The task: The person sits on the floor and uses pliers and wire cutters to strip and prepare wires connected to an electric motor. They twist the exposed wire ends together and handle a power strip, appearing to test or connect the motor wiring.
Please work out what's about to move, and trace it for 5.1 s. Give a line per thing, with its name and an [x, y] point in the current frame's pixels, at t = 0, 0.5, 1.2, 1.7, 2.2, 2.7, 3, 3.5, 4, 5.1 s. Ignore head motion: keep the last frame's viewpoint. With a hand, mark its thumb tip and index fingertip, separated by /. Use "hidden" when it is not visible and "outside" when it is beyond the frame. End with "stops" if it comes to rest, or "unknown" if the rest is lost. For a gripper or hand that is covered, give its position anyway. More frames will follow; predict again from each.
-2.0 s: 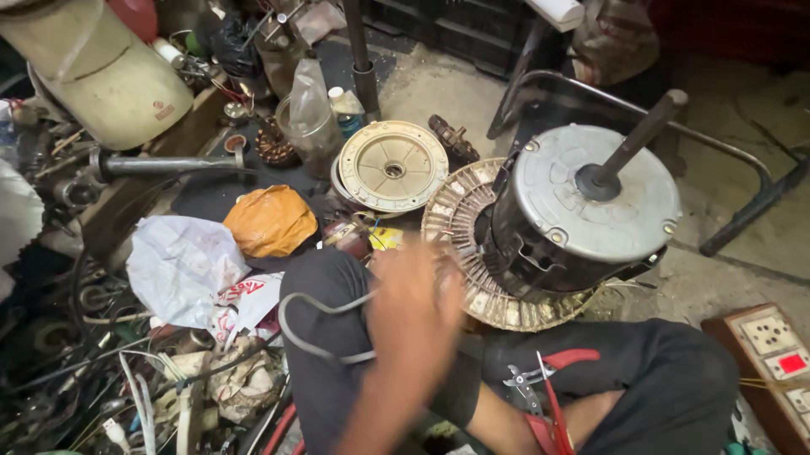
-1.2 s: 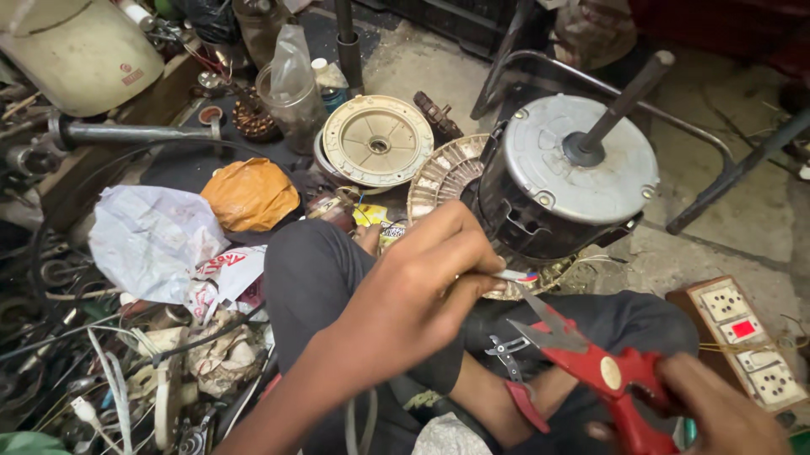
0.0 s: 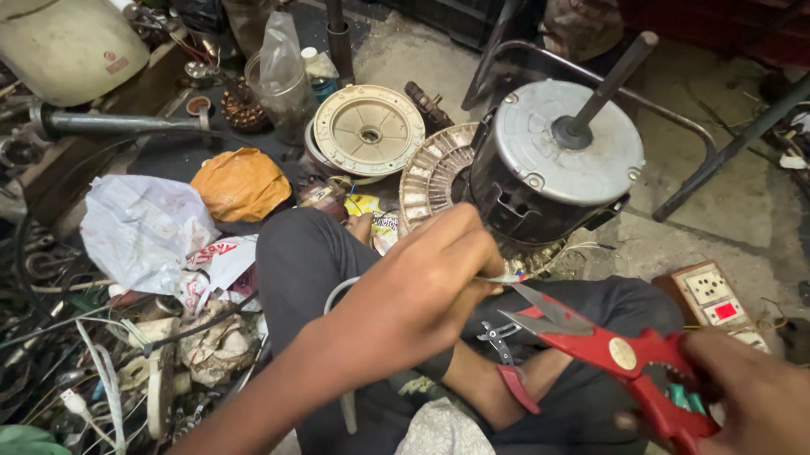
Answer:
grey electrical cable: [348, 411] [353, 408] [340, 411] [336, 377] [349, 385] [342, 385] [340, 387] [336, 403] [333, 415] [341, 387]
red-handled scissors: [623, 355] [596, 347] [604, 360] [532, 383] [566, 378] [571, 379] [570, 379] [569, 373] [556, 383] [554, 356]
left hand: [486, 291]/[486, 273] [479, 303]/[474, 287] [449, 319]/[460, 311] [464, 302]/[483, 302] [467, 307]/[486, 308] [448, 301]/[468, 304] [441, 308]/[465, 310] [446, 330]/[464, 323] [441, 333]/[462, 327] [448, 282]/[453, 278]
right hand: [624, 411]/[669, 362] [605, 403]/[664, 363] [619, 398]/[673, 376] [521, 416]/[562, 415] [574, 433]/[627, 419] [578, 441]/[636, 426] [573, 442]/[636, 428] [588, 421]/[629, 382] [593, 418]/[613, 390] [570, 407]/[606, 387]

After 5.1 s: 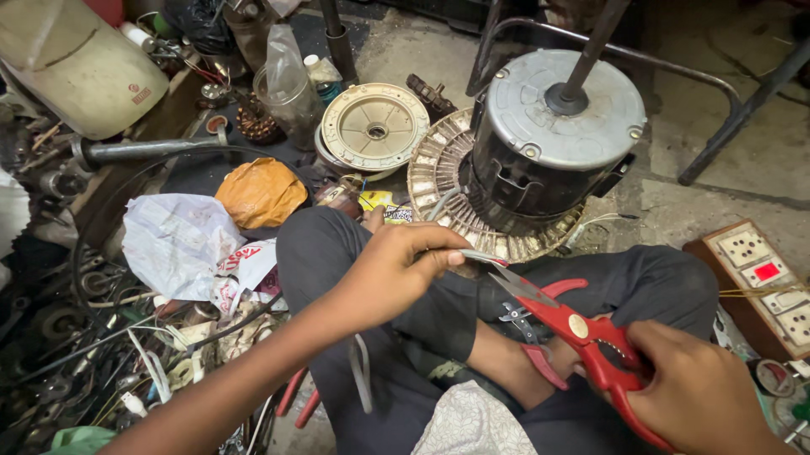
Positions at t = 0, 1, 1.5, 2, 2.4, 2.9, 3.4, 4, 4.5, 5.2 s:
grey electrical cable: [361, 367] [356, 372] [352, 378] [350, 382] [344, 271] [316, 357] [361, 353] [444, 357] [414, 335] [418, 317]
red-handled scissors: [580, 329] [579, 330] [573, 341] [587, 342] [602, 359] [457, 406] hidden hidden hidden hidden
left hand: [457, 259]/[463, 255] [461, 282]/[475, 269] [454, 289]/[473, 268] [441, 285]/[461, 281] [442, 312]/[474, 306] [443, 285]/[460, 281] [448, 240]/[472, 249] [490, 256]/[509, 256] [518, 213]/[514, 200] [479, 197]/[485, 208]
right hand: [601, 379]/[638, 357] [602, 375]/[627, 332] [605, 390]/[638, 370] [608, 386]/[652, 360] [646, 389]/[657, 360] outside/[516, 442] unknown

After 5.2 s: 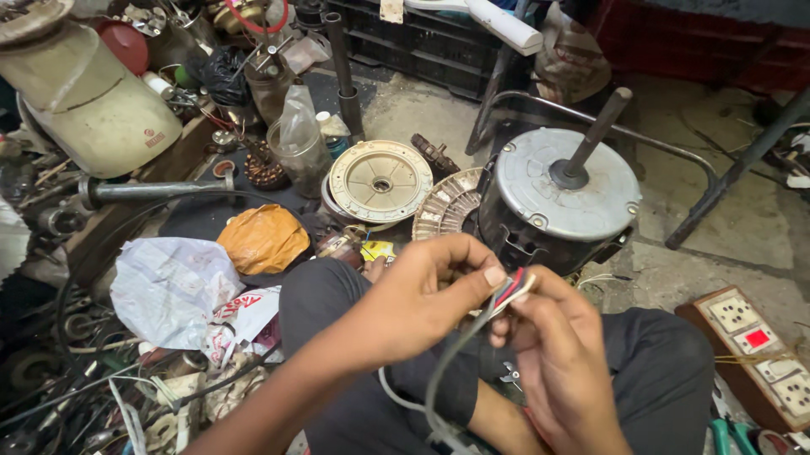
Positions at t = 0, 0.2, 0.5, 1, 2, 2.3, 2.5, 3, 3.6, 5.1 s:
grey electrical cable: [433, 398] [444, 396] [435, 397] [426, 417] [438, 308] [437, 314] [386, 365] [380, 389] [385, 393] [405, 357]
left hand: [497, 277]/[502, 287] [497, 279]/[499, 289] [484, 263]/[487, 273] [499, 269]/[511, 286] [448, 338]/[469, 353] [452, 335]/[468, 342] [474, 354]/[486, 352] [517, 387]/[522, 387] [533, 406]/[538, 395] [717, 415]/[707, 424]
right hand: [517, 293]/[505, 290] [515, 284]/[510, 258] [505, 294]/[504, 264] [514, 289]/[524, 285] [464, 370]/[469, 361] [482, 361]/[482, 332] [478, 342]/[459, 322] [532, 348]/[521, 361] [563, 348]/[547, 355] [696, 407]/[683, 401]

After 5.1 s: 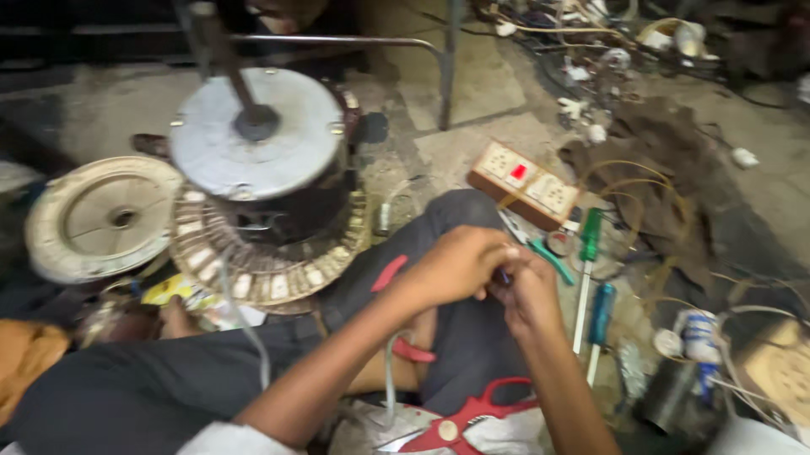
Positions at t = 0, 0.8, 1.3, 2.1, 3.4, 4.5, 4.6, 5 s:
grey electrical cable: [266, 373] [310, 400] [306, 398] [273, 356] [263, 347] [348, 383] [333, 385] [337, 379]
left hand: [511, 251]/[510, 260] [494, 264]/[509, 280] [479, 273]/[492, 293] [493, 283]/[517, 277] [508, 253]/[513, 267] [465, 258]/[475, 270] [453, 253]/[465, 263] [440, 240]/[450, 246]
right hand: [509, 247]/[499, 249] [505, 260]/[503, 272] [501, 258]/[497, 268] [504, 263]/[499, 263] [504, 255]/[505, 265] [523, 239]/[528, 244] [527, 255]/[555, 236] [531, 272]/[541, 238]

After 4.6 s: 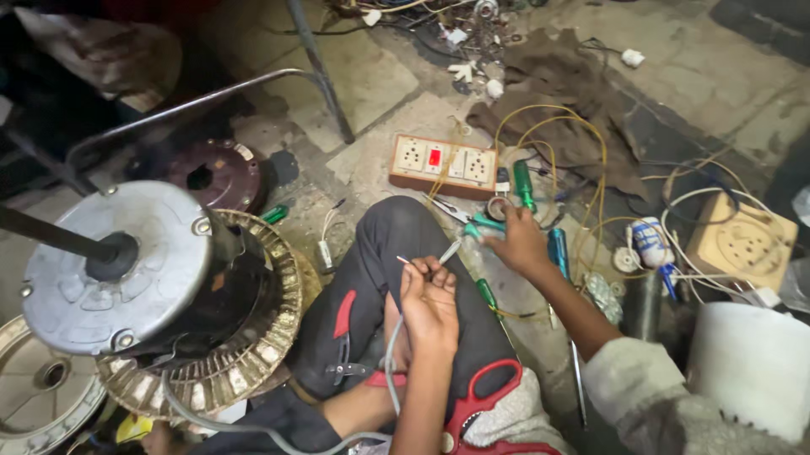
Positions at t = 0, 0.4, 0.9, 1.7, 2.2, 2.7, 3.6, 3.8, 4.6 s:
grey electrical cable: [339, 446] [339, 441] [403, 233] [356, 402] [339, 424] [322, 448] [322, 438] [319, 436] [311, 440]
green-handled long-nose pliers: [473, 224] [473, 227] [495, 229] [486, 268] [476, 263] [481, 276] [489, 296] [493, 291] [466, 277]
left hand: [406, 265]/[421, 270] [388, 259]/[400, 261] [404, 235]/[416, 234] [389, 215]/[401, 214] [414, 218]/[430, 230] [413, 255]/[427, 268] [418, 319]/[436, 341] [423, 300]/[443, 320] [402, 244]/[403, 238]
right hand: [479, 232]/[498, 204] [491, 245]/[487, 209] [508, 242]/[497, 229] [510, 299]/[490, 279] [468, 273]/[478, 265] [486, 290]/[486, 275] [501, 306]/[489, 280] [501, 305]/[490, 274] [484, 296]/[451, 292]

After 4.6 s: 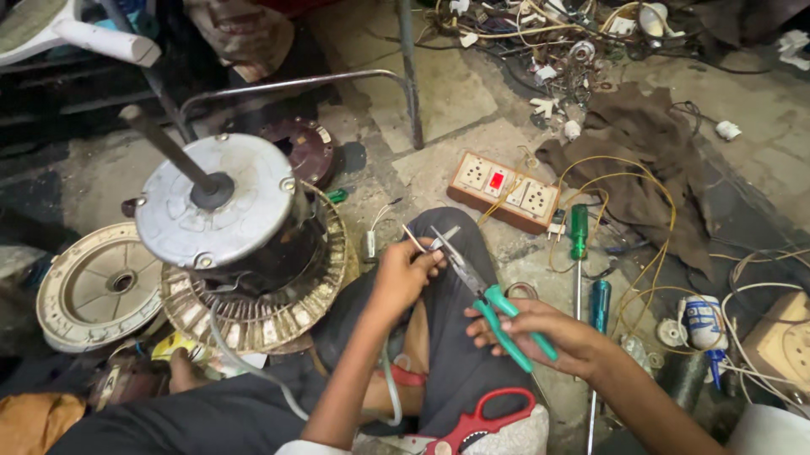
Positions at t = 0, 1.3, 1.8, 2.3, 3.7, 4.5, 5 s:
grey electrical cable: [304, 415] [331, 397] [331, 415] [279, 431] [274, 447] [271, 446] outside
red-handled scissors: [466, 430] hidden [537, 291] [477, 304] [471, 303] [530, 313] [557, 367]
green-handled long-nose pliers: [491, 303] [532, 329] stops
left hand: [437, 256]/[439, 251] [345, 264]/[345, 243] [345, 261]/[346, 243] [392, 259]/[395, 241] [402, 279]/[404, 269] [397, 267]/[389, 277] [409, 302]/[409, 300]

